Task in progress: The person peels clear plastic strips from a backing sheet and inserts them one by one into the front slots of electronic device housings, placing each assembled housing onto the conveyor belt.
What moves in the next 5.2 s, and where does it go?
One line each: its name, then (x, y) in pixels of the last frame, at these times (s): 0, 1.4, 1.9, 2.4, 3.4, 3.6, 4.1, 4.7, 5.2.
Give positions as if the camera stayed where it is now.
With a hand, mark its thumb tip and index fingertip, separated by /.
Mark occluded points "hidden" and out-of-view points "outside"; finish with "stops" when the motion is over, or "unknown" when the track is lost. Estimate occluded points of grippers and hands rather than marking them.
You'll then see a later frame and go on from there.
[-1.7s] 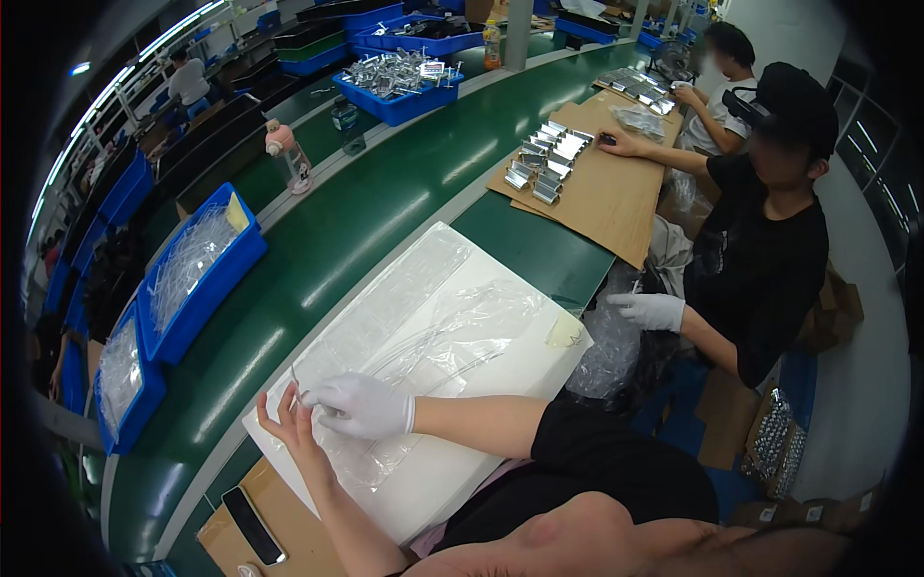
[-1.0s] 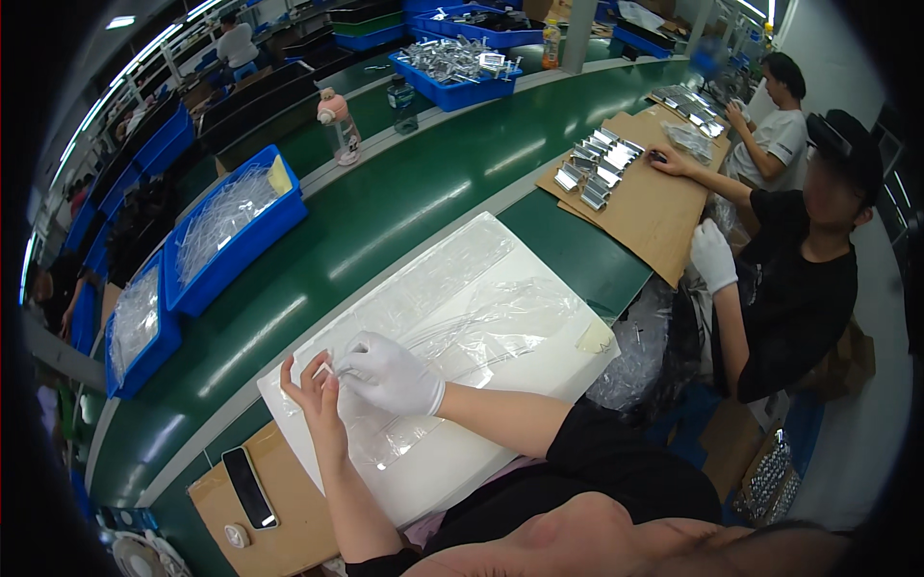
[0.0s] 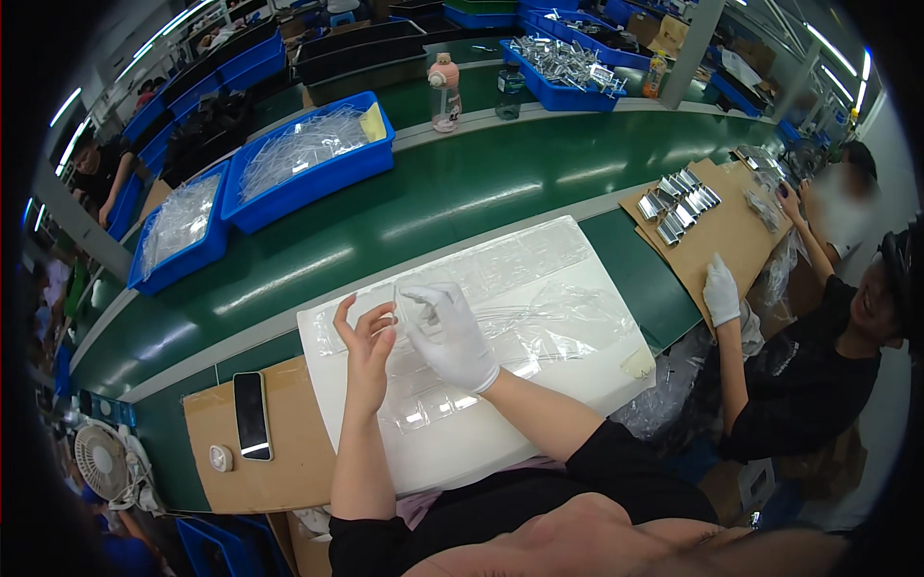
clear plastic strip: (403, 306) (406, 325) (410, 331) (409, 332) (408, 319) (409, 325) (416, 321) (403, 325) (405, 325)
left hand: (388, 329)/(352, 295) (413, 347)/(365, 298) (417, 347)/(369, 297) (430, 348)/(382, 302) (419, 343)/(364, 298) (409, 336)/(355, 297) (413, 336)/(361, 297) (414, 337)/(364, 299) (416, 345)/(367, 300)
right hand: (412, 326)/(403, 303) (407, 348)/(394, 313) (406, 350)/(397, 328) (405, 341)/(406, 331) (407, 335)/(402, 318) (407, 338)/(400, 323) (415, 333)/(404, 312) (408, 337)/(395, 313) (409, 346)/(395, 322)

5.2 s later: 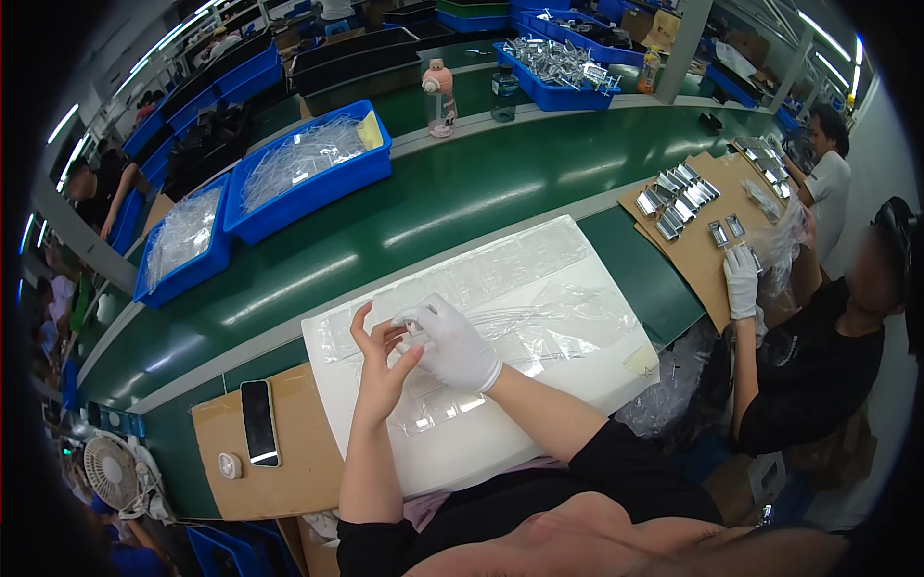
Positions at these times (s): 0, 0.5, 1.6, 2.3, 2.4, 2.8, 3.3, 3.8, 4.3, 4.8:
clear plastic strip: (409, 330) (408, 327) (405, 330) (399, 324) (399, 325) (396, 324) (395, 327) (398, 328) (396, 322) (385, 326)
left hand: (420, 349)/(371, 307) (416, 345)/(370, 304) (414, 344)/(352, 302) (406, 339)/(367, 304) (409, 338)/(368, 303) (409, 339)/(363, 304) (385, 332)/(370, 303) (422, 350)/(371, 305) (406, 339)/(349, 303) (401, 340)/(344, 304)

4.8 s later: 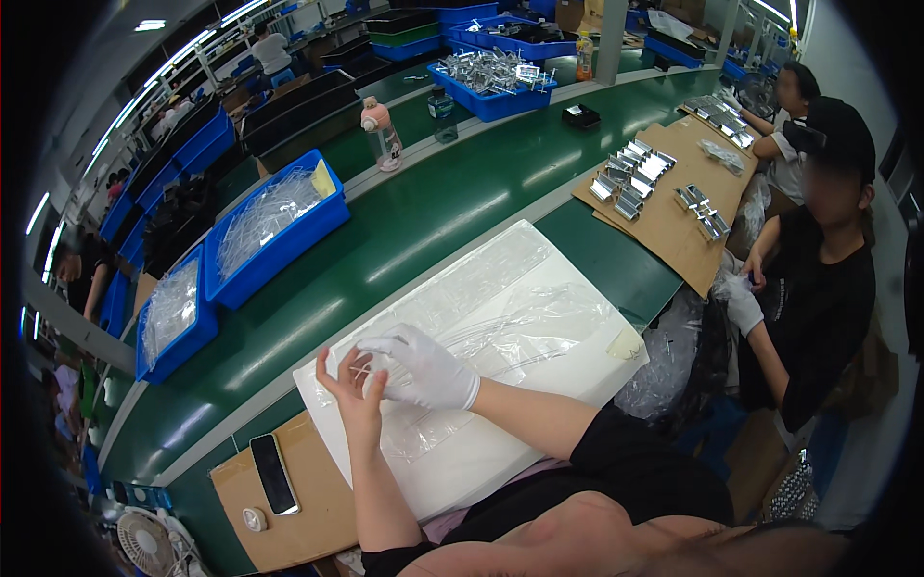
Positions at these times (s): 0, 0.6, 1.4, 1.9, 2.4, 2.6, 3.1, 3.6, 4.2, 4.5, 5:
clear plastic strip: (365, 362) (369, 362) (361, 360) (368, 364) (368, 365) (367, 360) (361, 360) (358, 363) (376, 360) (418, 304) (440, 267)
left hand: (383, 372)/(326, 349) (384, 371)/(330, 346) (374, 365)/(325, 344) (391, 375)/(344, 344) (393, 377)/(346, 344) (379, 370)/(331, 345) (379, 370)/(330, 346) (367, 367)/(320, 347) (390, 370)/(347, 342) (351, 364)/(348, 356) (356, 385)/(369, 387)
right hand: (380, 387)/(362, 351) (393, 380)/(373, 355) (380, 381)/(366, 354) (384, 383)/(365, 366) (386, 388)/(370, 376) (385, 376)/(373, 360) (379, 384)/(368, 365) (381, 386)/(368, 362) (387, 374)/(383, 367) (428, 303)/(410, 299) (477, 251)/(454, 250)

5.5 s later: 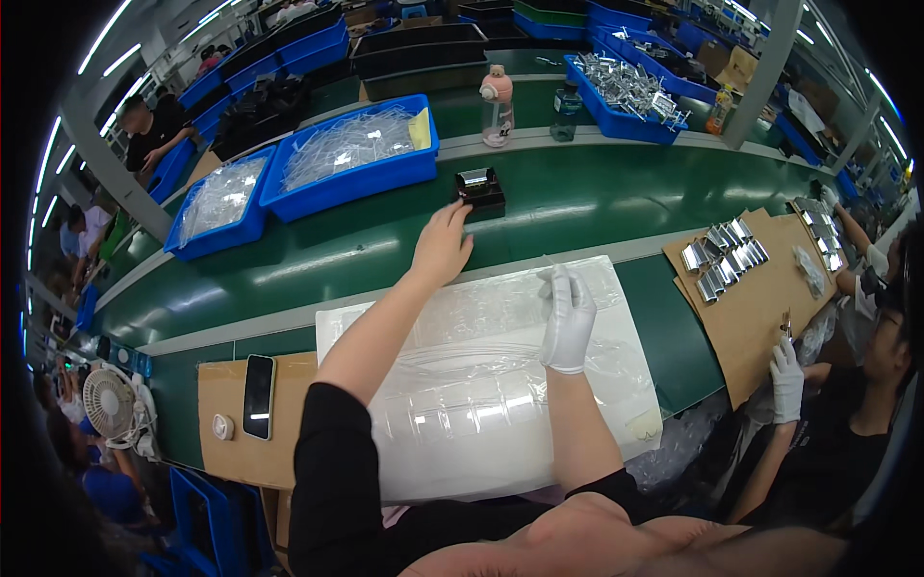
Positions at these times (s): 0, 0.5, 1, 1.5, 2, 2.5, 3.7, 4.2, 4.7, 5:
black device housing: (479, 190) (455, 223) (426, 299) (363, 319) (390, 342) (408, 345) (369, 261) (369, 261) (321, 268) (305, 276)
clear plastic strip: (540, 286) (514, 289) (490, 291) (483, 270) (463, 330) (446, 347) hidden hidden hidden hidden
left hand: (466, 234)/(469, 216) (446, 222)/(449, 212) (418, 274)/(419, 268) (352, 309)/(380, 293) (369, 306)/(416, 302) (381, 308)/(426, 310) (423, 354)/(427, 333) (402, 336)/(398, 315) (337, 261)/(306, 240) (332, 265)/(301, 243)
right hand: (560, 275)/(549, 268) (533, 276)/(527, 261) (536, 269)/(514, 261) (517, 282)/(509, 266) (481, 319)/(474, 309) (456, 338)/(457, 335) (563, 397)/(562, 377) (531, 402)/(530, 377) (497, 397)/(495, 368) (503, 395)/(501, 368)

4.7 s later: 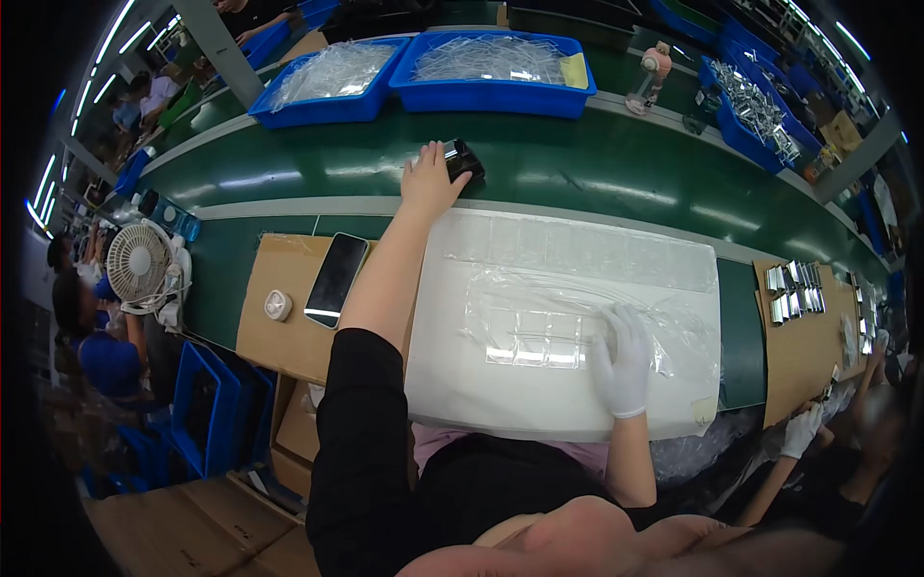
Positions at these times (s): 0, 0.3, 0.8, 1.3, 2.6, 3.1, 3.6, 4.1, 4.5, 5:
black device housing: (461, 163) (451, 163) (400, 176) stops
clear plastic backing sheet: (556, 326) (556, 326) (556, 326) (556, 326) (567, 325) (561, 318) (577, 320) (557, 320) (573, 318) (566, 317)
left hand: (466, 164)/(437, 134) (462, 166)/(432, 135) (523, 268)/(520, 238) (521, 265)/(515, 241) (498, 245)/(503, 238) (498, 251)/(505, 244) (506, 253)/(511, 246) (507, 259)/(515, 253) unknown
right hand: (599, 341)/(608, 313) (605, 341)/(613, 314) (599, 342)/(610, 318) (598, 339)/(600, 305) (631, 351)/(620, 347) (631, 334)/(639, 337) (671, 346)/(686, 341) (643, 327)/(654, 323) (660, 327)/(673, 326) (650, 329)/(662, 322)

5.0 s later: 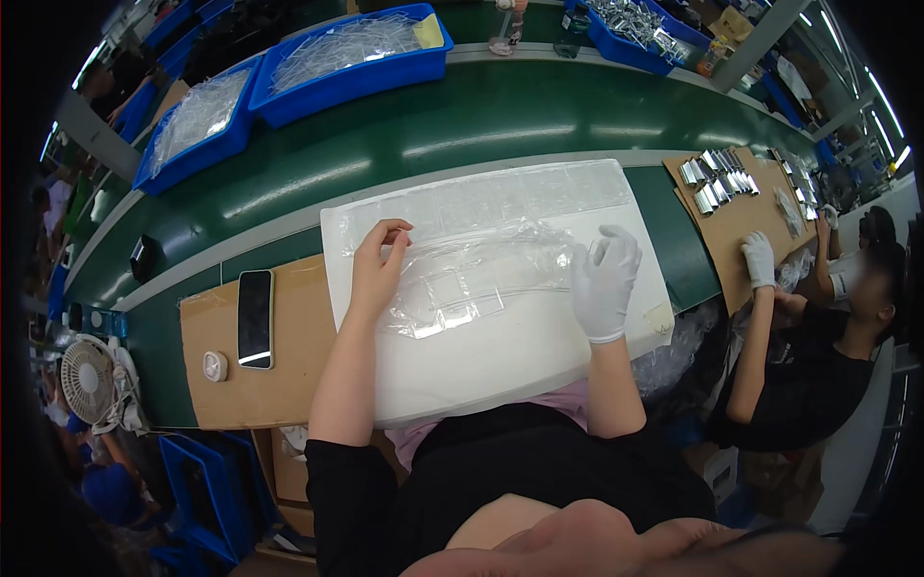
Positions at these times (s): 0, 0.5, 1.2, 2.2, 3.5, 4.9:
clear plastic strip: hidden hidden (546, 248) (550, 189) (541, 190) (538, 190)
clear plastic backing sheet: (481, 277) (468, 276) (476, 272) (462, 296) stops
right hand: (571, 259)/(581, 249) (531, 243)/(550, 239) (542, 245)/(556, 251) (568, 154)/(569, 180) (550, 160)/(556, 177) (537, 168)/(534, 179)

